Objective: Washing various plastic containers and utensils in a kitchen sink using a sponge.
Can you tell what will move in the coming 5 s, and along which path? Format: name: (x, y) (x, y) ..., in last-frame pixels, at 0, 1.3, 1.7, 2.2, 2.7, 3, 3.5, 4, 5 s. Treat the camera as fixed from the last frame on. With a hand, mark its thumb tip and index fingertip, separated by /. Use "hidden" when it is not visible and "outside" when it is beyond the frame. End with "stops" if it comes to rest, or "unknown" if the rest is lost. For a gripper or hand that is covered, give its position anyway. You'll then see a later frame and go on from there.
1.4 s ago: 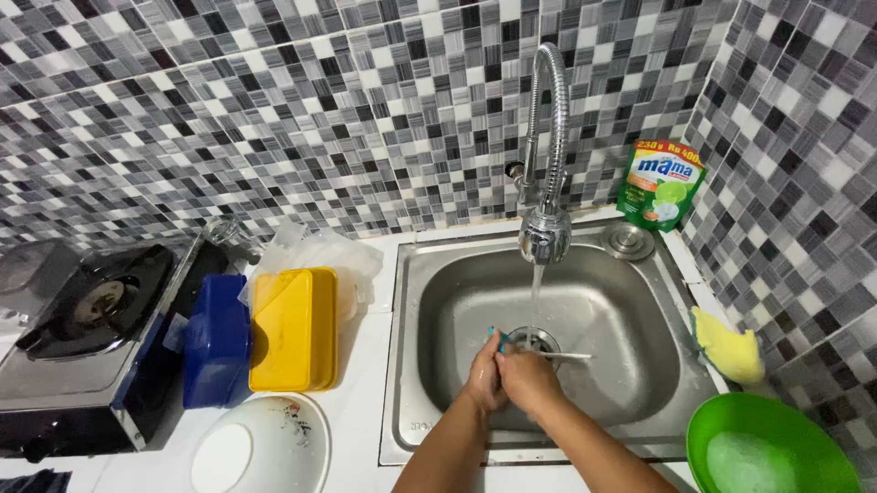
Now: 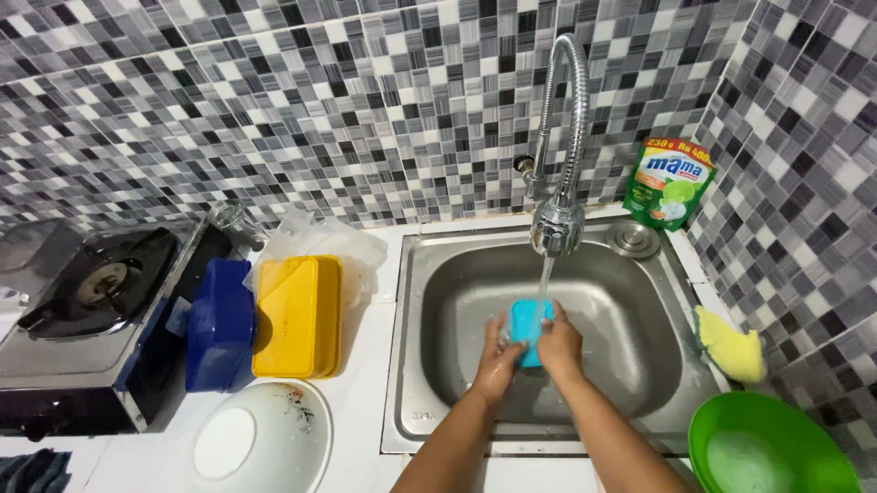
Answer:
small teal plastic lid: (529, 330) (511, 330) (469, 331) (394, 343) (364, 358) stops
yellow and green sponge: (730, 346) (730, 346) (730, 346) (730, 346) (730, 346) (730, 346) (730, 346) (655, 347) (521, 348)
white plastic spoon: hidden hidden hidden hidden (474, 402) (485, 380) (500, 348) (512, 323) (502, 324)
left hand: (524, 355)/(520, 318) (516, 340)/(519, 330) (466, 338)/(465, 316) (399, 390)/(390, 376) (418, 390)/(405, 367) (478, 353)/(479, 342) (479, 390)/(475, 381) (485, 341)/(490, 328) (505, 349)/(514, 336)
right hand: (546, 322)/(556, 299) (552, 235)/(545, 239) (508, 320)/(511, 301) (422, 329)/(427, 311) (437, 327)/(437, 316) (570, 323)/(572, 313) (628, 315)/(635, 308) (672, 323)/(692, 298) (519, 341)/(531, 334)

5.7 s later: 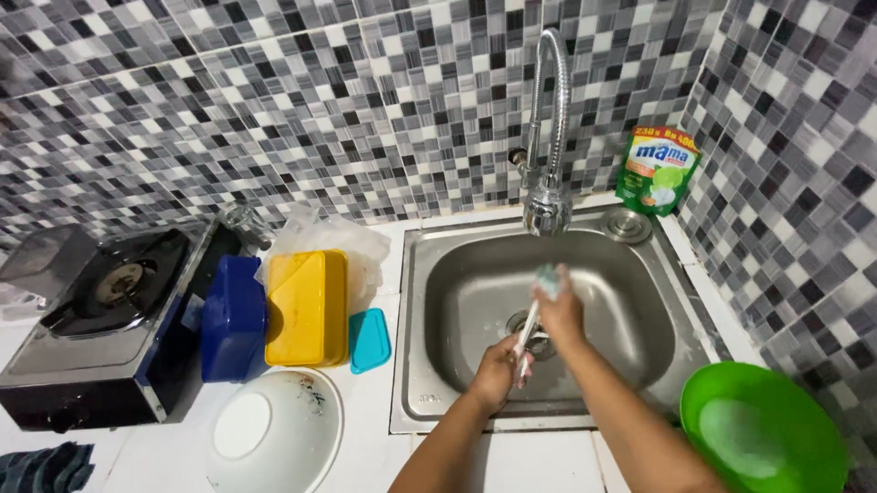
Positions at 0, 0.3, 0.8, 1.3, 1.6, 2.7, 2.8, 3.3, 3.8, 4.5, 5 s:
yellow and green sponge: (548, 282) (543, 282) (525, 322) (531, 316) (535, 309) (515, 312) (529, 298) (512, 299) (509, 324) (572, 303) (562, 301)
white plastic spoon: (528, 333) (527, 335) (502, 323) (499, 318) (518, 332) (506, 335) (512, 335) (513, 354) (492, 332) (514, 310) (523, 335)
left hand: (519, 358)/(533, 340) (518, 362)/(536, 339) (497, 335)/(517, 333) (513, 347)/(514, 306) (510, 340)/(511, 332) (503, 334)/(518, 332) (512, 338)/(521, 340) (510, 336)/(520, 337) (494, 327)/(501, 313) (478, 321)/(476, 302) (508, 351)/(519, 344)
right hand: (538, 294)/(567, 270) (531, 298)/(547, 265) (515, 321)/(524, 305) (523, 321)/(540, 305) (539, 319)/(551, 291) (517, 320)/(529, 287) (525, 306)/(532, 289) (516, 314)/(511, 313) (513, 340)/(513, 321) (580, 307)/(576, 301) (553, 319)/(582, 288)

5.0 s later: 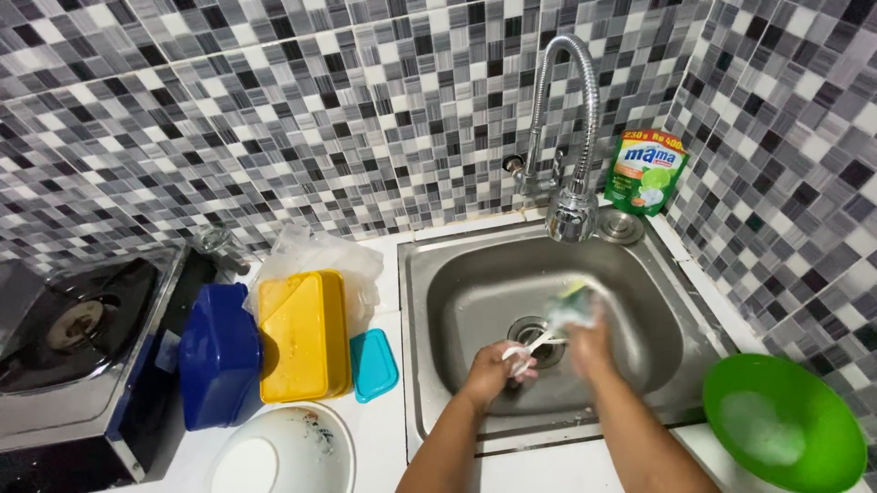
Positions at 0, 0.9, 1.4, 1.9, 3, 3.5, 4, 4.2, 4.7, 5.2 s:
yellow and green sponge: (570, 307) (532, 337) (557, 312) (543, 315) (731, 298) (695, 290) stops
white plastic spoon: (534, 344) (522, 332) (521, 335) (534, 324) (535, 325) (530, 329) (531, 326) (529, 324) (523, 330) (522, 335)
left hand: (521, 361)/(531, 354) (508, 345)/(515, 335) (517, 349)/(521, 337) (519, 351)/(525, 339) (525, 349)/(530, 345) (528, 356)/(532, 349) (531, 344)/(537, 349) (527, 343)/(534, 346) (521, 351)/(526, 347) (522, 355)/(531, 345)
right hand: (561, 325)/(585, 292) (545, 353)/(532, 321) (561, 322)/(570, 298) (538, 334)/(542, 295) (654, 287)/(674, 277) (540, 204)/(558, 153) (536, 184)/(545, 152) (533, 192)/(551, 153) (529, 314)/(517, 306) (533, 318)/(523, 322)

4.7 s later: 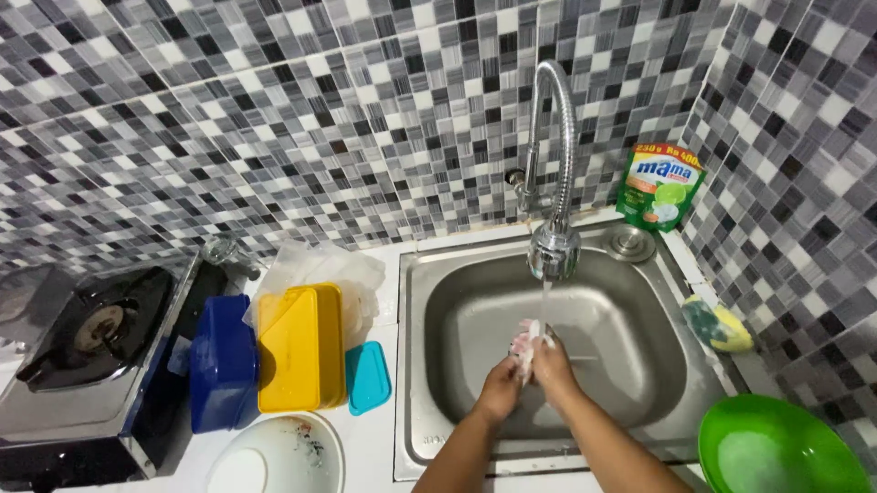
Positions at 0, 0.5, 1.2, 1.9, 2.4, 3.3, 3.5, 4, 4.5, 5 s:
white plastic spoon: (529, 351) (528, 355) (530, 357) (541, 341) (532, 349) (535, 344) (536, 349) (536, 361) (535, 375) (532, 350)
left hand: (526, 371)/(532, 368) (528, 375)/(537, 365) (531, 385)/(540, 377) (521, 370)/(527, 345) (516, 355)/(526, 367) (528, 346)/(540, 341) (534, 365)/(545, 357) (538, 370)/(542, 380) (533, 370)/(539, 362) (539, 372)/(543, 368)
right hand: (535, 335)/(524, 325) (540, 338)/(530, 341) (530, 343)/(531, 342) (528, 345)/(531, 345) (522, 350)/(521, 354) (536, 343)/(545, 326) (532, 345)/(535, 326) (539, 342)/(541, 333) (523, 349)/(535, 356) (541, 261)/(548, 240)

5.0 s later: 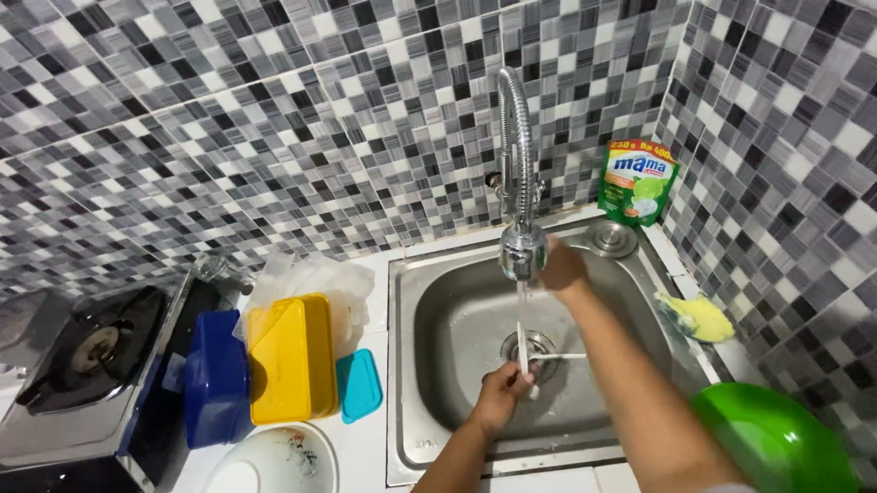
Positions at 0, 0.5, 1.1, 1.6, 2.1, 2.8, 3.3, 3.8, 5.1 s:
yellow and green sponge: (697, 318) (697, 318) (697, 318) (697, 318) (697, 318) (695, 303) (631, 338) (567, 374) (729, 414)
white plastic spoon: (523, 355) (529, 368) (490, 368) (417, 379) (352, 432) (352, 443) stops
white plastic spoon: (558, 356) (558, 356) (558, 356) (558, 356) (558, 356) (558, 356) (545, 350) (514, 344) (539, 359)
metal spoon: hidden hidden hidden hidden (509, 382) (509, 382) (506, 382) (504, 382) (490, 354)
left hand: (531, 376)/(535, 373) (530, 380)/(531, 379) (483, 385)/(488, 371) (369, 452)/(360, 421) (334, 466)/(336, 457) (498, 381)/(500, 370) (520, 388)/(519, 376) (512, 352)/(520, 371) (528, 357)/(528, 361)
right hand: (530, 265)/(536, 244) (548, 181)/(548, 181) (499, 356)/(498, 350) (452, 376)/(450, 370) (378, 424)/(378, 415) (677, 304)/(686, 294) (564, 325)/(568, 328) (549, 351)/(557, 347) (710, 390)/(748, 376)

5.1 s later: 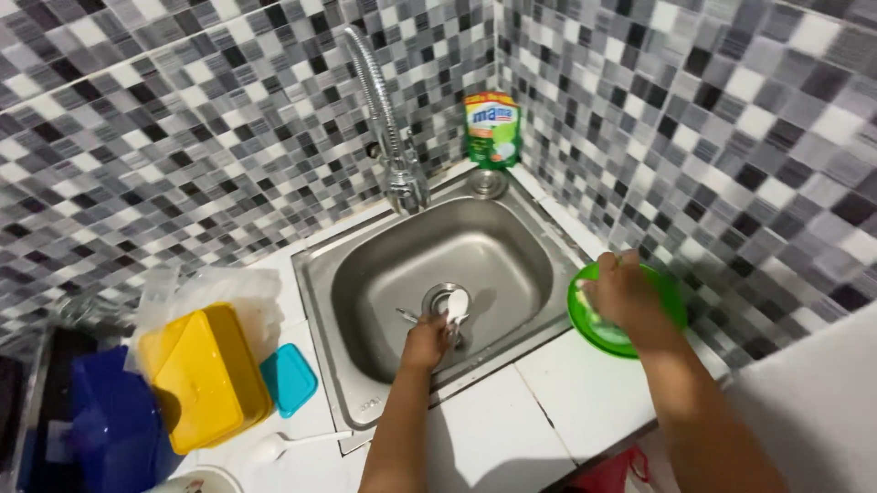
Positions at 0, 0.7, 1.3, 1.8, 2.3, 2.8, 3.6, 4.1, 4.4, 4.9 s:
yellow and green sponge: (592, 297) (598, 265) (440, 287) (420, 282) (429, 267) (442, 258) (434, 312) (423, 310) (419, 325) (449, 284)
white plastic spoon: (454, 312) (440, 295) (443, 318) (418, 315) (435, 315) (442, 309) (414, 306) (396, 286) (387, 318) (395, 316)
left hand: (444, 313)/(445, 317) (437, 320)/(445, 308) (442, 324)/(449, 320) (428, 321)/(434, 316) (439, 324)/(447, 324) (444, 331)/(454, 327) (413, 314)/(421, 314) (400, 318)/(404, 311) (400, 313)/(407, 317) (395, 317)/(403, 318)
right hand: (581, 287)/(603, 267) (600, 274)/(622, 255) (446, 263)/(458, 258) (413, 295)/(433, 269) (424, 282)/(433, 261) (435, 265)/(445, 249) (433, 314)/(428, 304) (427, 311)/(428, 295) (445, 331)/(423, 319) (450, 276)/(451, 269)

